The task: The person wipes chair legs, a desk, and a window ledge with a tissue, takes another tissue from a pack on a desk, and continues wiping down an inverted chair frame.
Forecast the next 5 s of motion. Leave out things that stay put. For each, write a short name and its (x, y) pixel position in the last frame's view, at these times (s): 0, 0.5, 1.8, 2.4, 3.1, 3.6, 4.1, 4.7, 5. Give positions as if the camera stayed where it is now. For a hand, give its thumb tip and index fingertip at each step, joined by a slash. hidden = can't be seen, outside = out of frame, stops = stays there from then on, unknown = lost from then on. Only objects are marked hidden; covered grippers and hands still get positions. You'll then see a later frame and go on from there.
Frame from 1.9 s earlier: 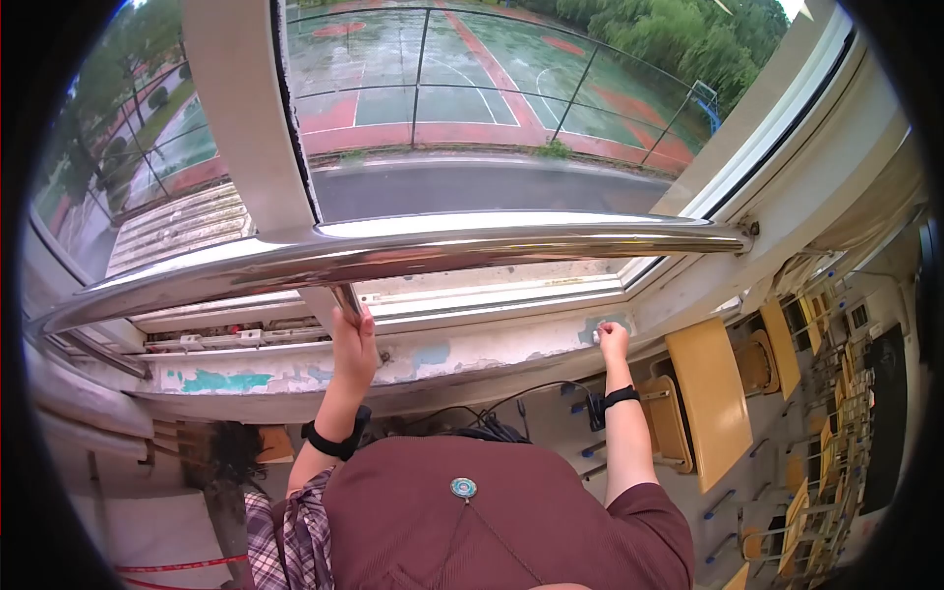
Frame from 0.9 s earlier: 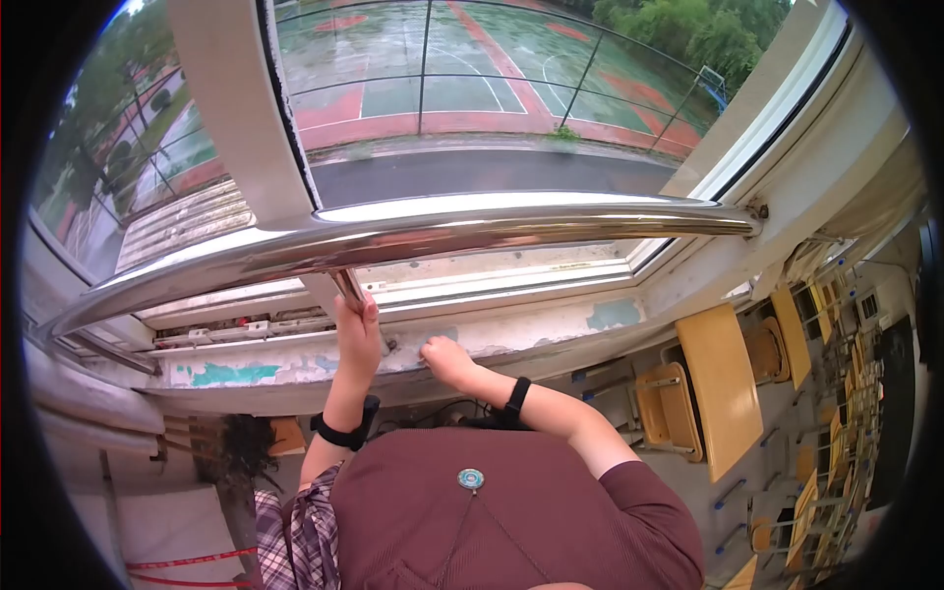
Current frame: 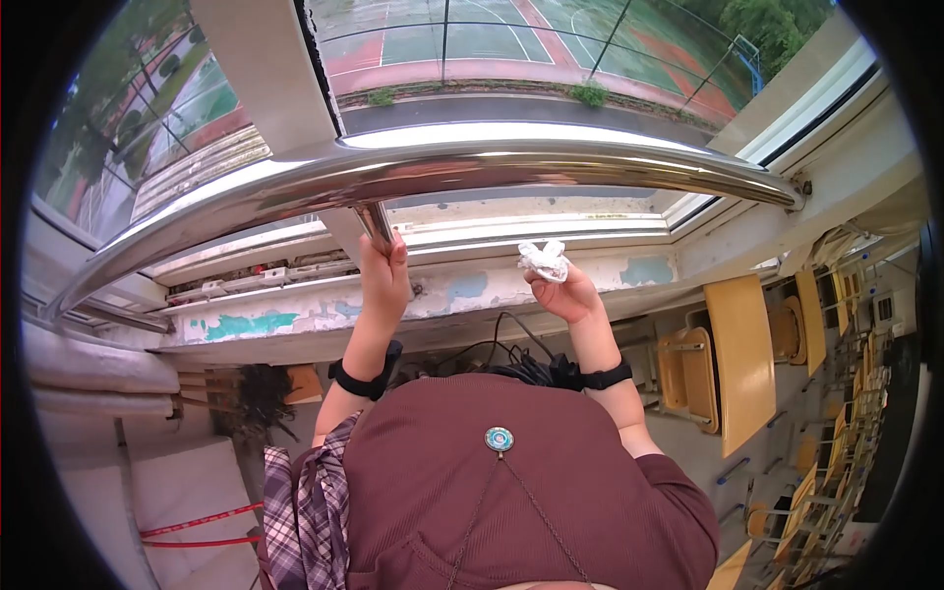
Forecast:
crumpled white tissue: (543, 260) (613, 212) (572, 201) (479, 232) (630, 208) (626, 197) (593, 211) (553, 229) (592, 195)
right hand: (553, 258)/(537, 246) (617, 215)/(618, 207) (568, 205)/(575, 212) (485, 229)/(489, 231) (628, 211)/(633, 215) (616, 191)/(623, 196) (589, 217)/(594, 219) (550, 236)/(553, 237) (586, 200)/(594, 203)

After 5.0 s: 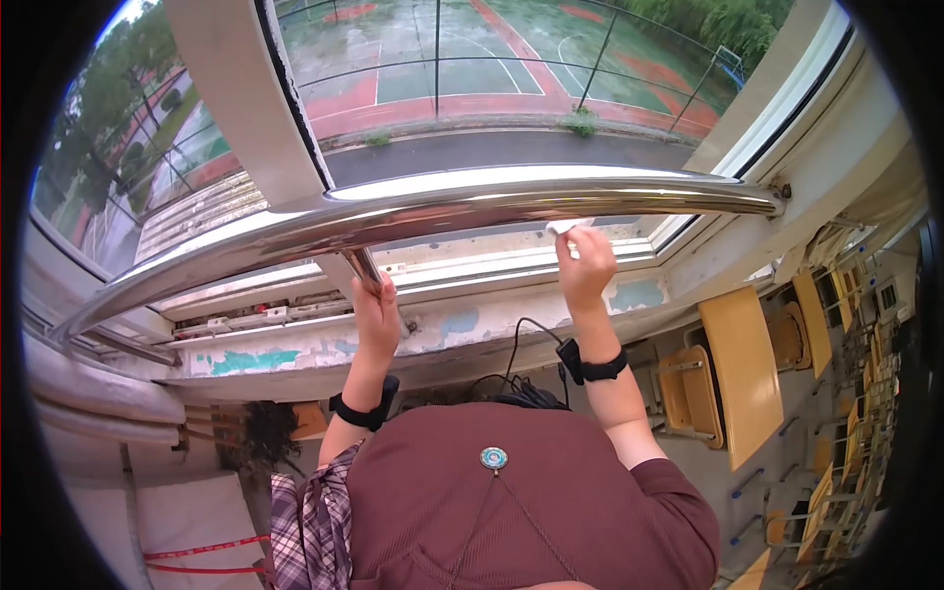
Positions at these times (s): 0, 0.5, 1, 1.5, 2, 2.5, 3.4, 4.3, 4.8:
crumpled white tissue: (566, 227) (521, 264) (508, 267) (491, 246) (515, 240) hidden hidden (635, 262) (433, 271)
right hand: (562, 232)/(568, 234) (526, 270)/(530, 273) (509, 270)/(509, 272) (489, 244)/(490, 243) (505, 234)/(507, 235) (457, 252)/(459, 255) (461, 258)/(461, 257) (638, 256)/(640, 258) (441, 284)/(443, 284)

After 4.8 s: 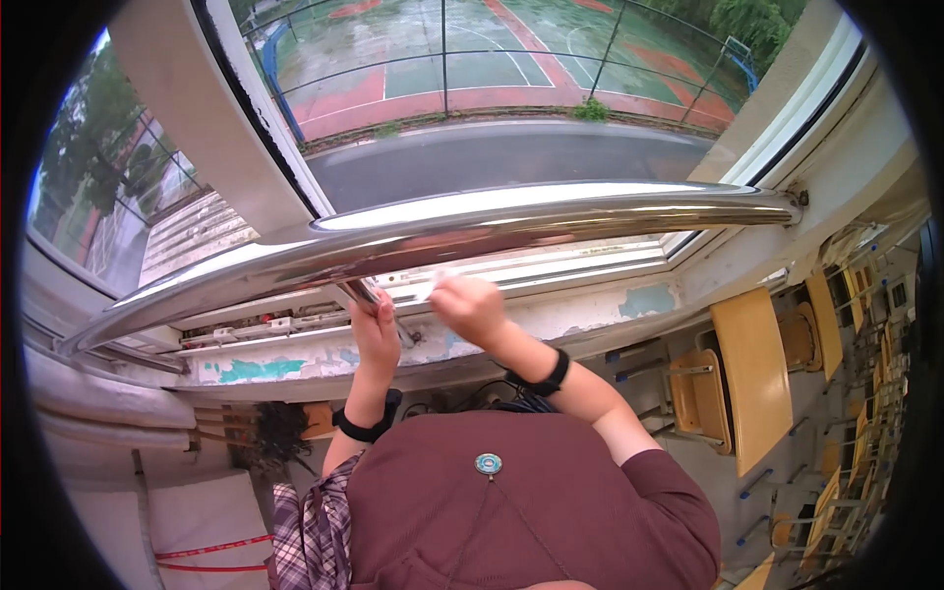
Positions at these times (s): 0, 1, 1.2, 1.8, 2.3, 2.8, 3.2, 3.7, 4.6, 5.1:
crumpled white tissue: (431, 288) (572, 266) (461, 287) (628, 257) (524, 278) (469, 285) (621, 269) (474, 292) (631, 264) (443, 296)
right hand: (439, 300)/(441, 301) (565, 267)/(577, 272) (462, 300)/(468, 301) (625, 258)/(629, 264) (528, 290)/(532, 288) (477, 297)/(480, 296) (616, 273)/(623, 277) (480, 302)/(483, 300) (624, 270)/(629, 273) (446, 312)/(451, 308)

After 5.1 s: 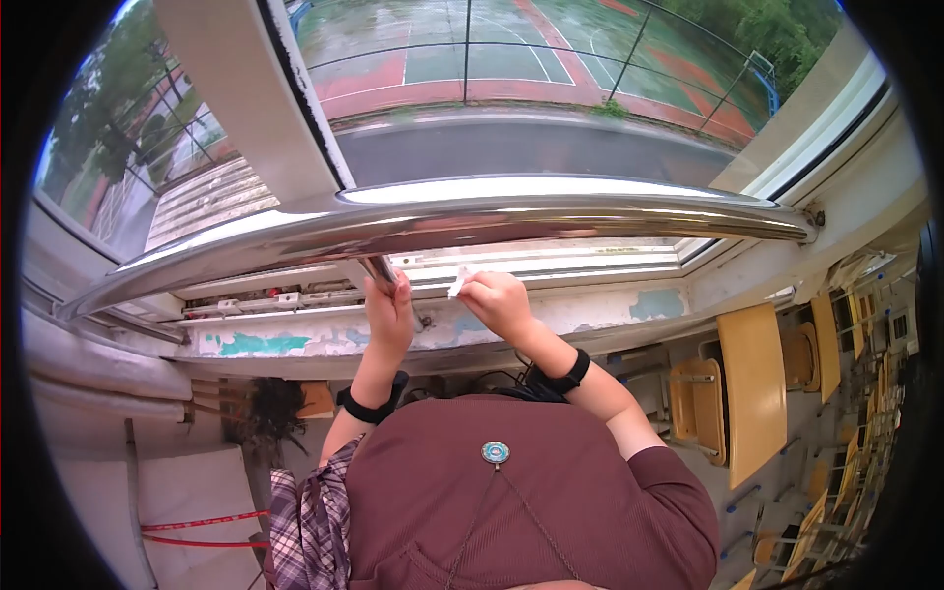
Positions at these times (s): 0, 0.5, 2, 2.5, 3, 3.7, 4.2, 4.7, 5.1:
crumpled white tissue: (460, 282) (633, 268) (650, 264) (443, 286) (621, 272) (486, 289) (429, 336) (324, 314) (332, 296)
left hand: (404, 283)/(399, 282) (401, 282)/(400, 279) (404, 282)/(399, 278) (408, 281)/(397, 276) (404, 285)/(393, 279) (401, 284)/(396, 279) (361, 366)/(356, 342) (149, 382)/(143, 370) (96, 291)/(95, 273)
right hand: (462, 298)/(468, 295) (631, 274)/(636, 276) (645, 269)/(649, 269) (450, 295)/(455, 292) (616, 271)/(621, 271) (495, 300)/(495, 296) (439, 344)/(438, 342) (329, 324)/(329, 321) (332, 303)/(335, 300)

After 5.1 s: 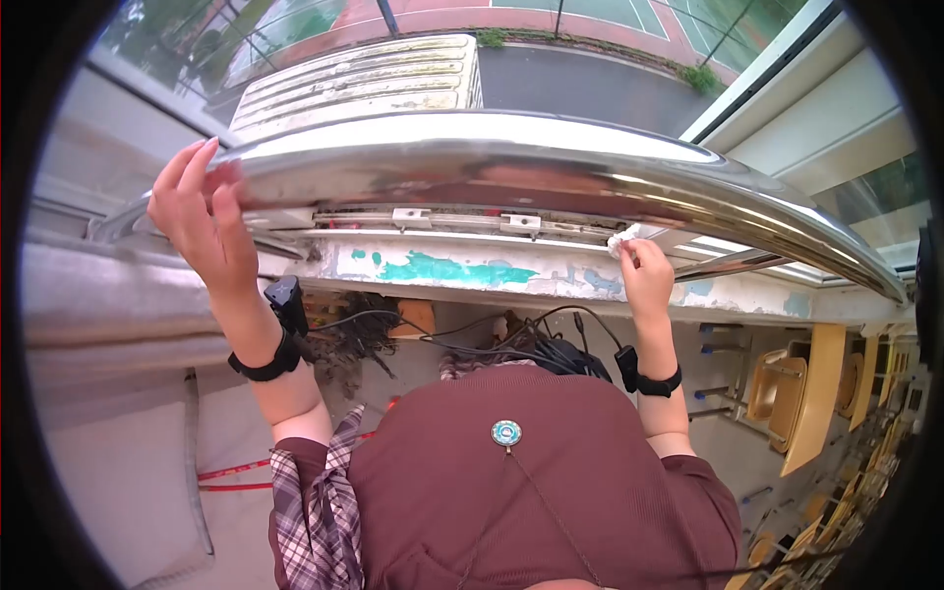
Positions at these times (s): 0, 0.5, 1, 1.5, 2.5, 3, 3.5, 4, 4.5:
left hand: (221, 183)/(215, 144) (195, 204)/(218, 153) (206, 267)/(224, 182) (215, 266)/(234, 186) (221, 265)/(230, 184) (221, 265)/(231, 185) (228, 264)/(239, 186) (230, 262)/(240, 184) (220, 251)/(242, 182)
right hand: (623, 249)/(626, 246) (639, 250)/(634, 243) (630, 286)/(625, 280) (660, 287)/(655, 282) (663, 320)/(658, 316) (653, 300)/(647, 298) (655, 316)/(648, 315) (651, 333)/(645, 332) (644, 271)/(637, 271)

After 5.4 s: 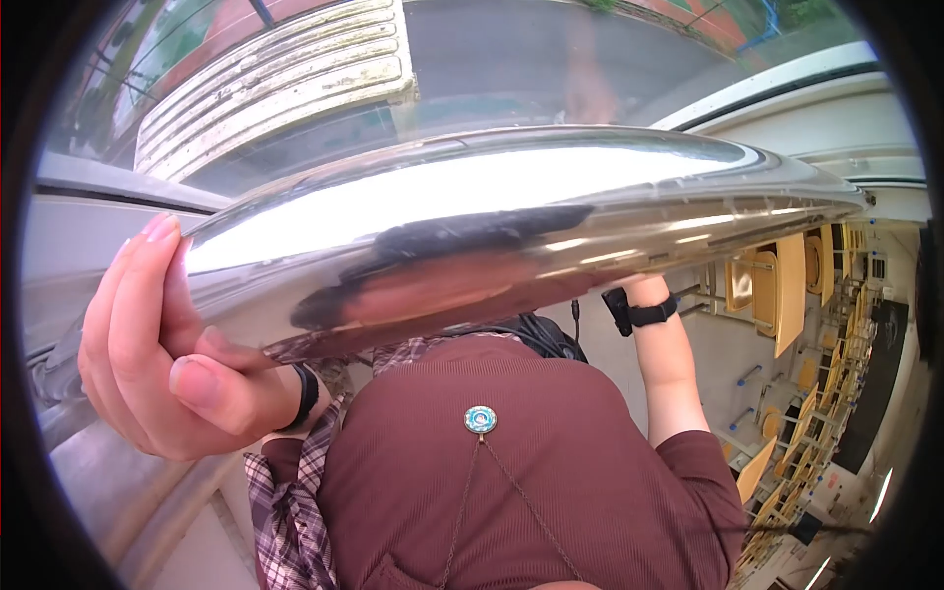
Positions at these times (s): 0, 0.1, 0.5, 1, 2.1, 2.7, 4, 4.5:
crumpled white tissue: hidden hidden hidden hidden (554, 202) (514, 325) (394, 510) hidden
left hand: (163, 353)/(154, 223) (178, 368)/(163, 229) (180, 369)/(159, 220) (175, 353)/(163, 209) (209, 458)/(155, 289) (487, 446)/(474, 442) (477, 537)/(479, 535) (488, 562)/(490, 558)
right hand: (614, 208)/(605, 211) (611, 202)/(604, 205) (609, 208)/(612, 206) (606, 196)/(610, 196) (557, 217)/(563, 210) (530, 330)/(529, 323) (386, 514)/(389, 509) (412, 536)/(413, 534)

